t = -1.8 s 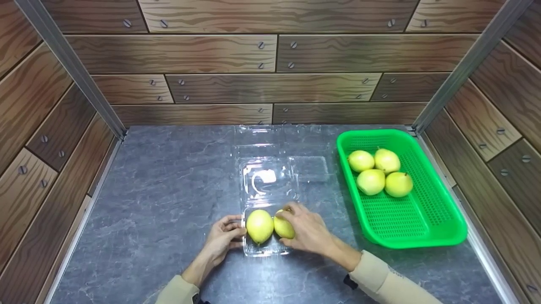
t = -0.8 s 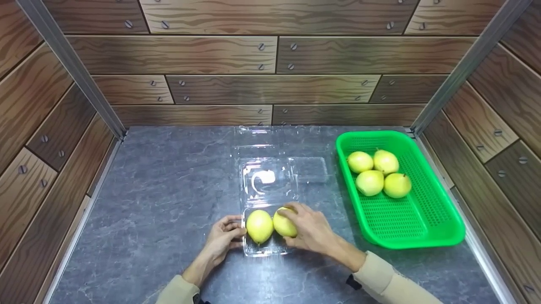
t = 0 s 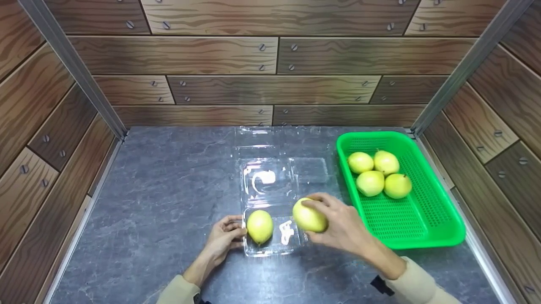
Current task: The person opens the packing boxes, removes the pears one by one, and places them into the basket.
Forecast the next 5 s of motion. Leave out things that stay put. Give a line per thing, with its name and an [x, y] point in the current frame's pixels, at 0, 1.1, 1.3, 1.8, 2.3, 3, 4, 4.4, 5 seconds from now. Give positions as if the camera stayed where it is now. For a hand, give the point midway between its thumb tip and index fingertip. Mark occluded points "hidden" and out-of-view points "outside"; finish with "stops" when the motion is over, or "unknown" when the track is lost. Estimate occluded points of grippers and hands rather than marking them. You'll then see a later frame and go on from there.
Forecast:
yellow-green pear: [309, 215] [394, 201] [405, 204] [409, 206] [410, 209] [407, 211] stops
right hand: [312, 220] [394, 203] [405, 205] [409, 207] [409, 209] [406, 210] [349, 203] [311, 211] [278, 228]

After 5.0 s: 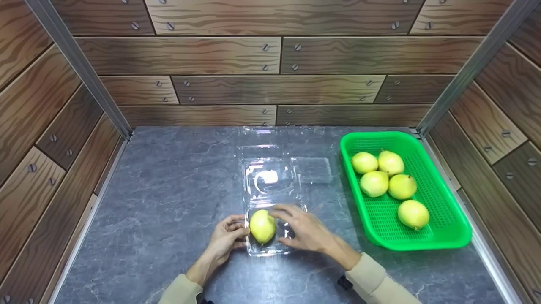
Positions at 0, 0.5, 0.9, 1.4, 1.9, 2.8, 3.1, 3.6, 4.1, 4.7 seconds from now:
yellow-green pear: [263, 226] [263, 226] [262, 227] [263, 228] [268, 227] [307, 219] [325, 213] [363, 201] [381, 201] [380, 209]
right hand: [281, 228] [271, 233] [267, 235] [268, 236] [273, 233] [310, 228] [328, 222] [362, 207] [380, 206] [378, 212]

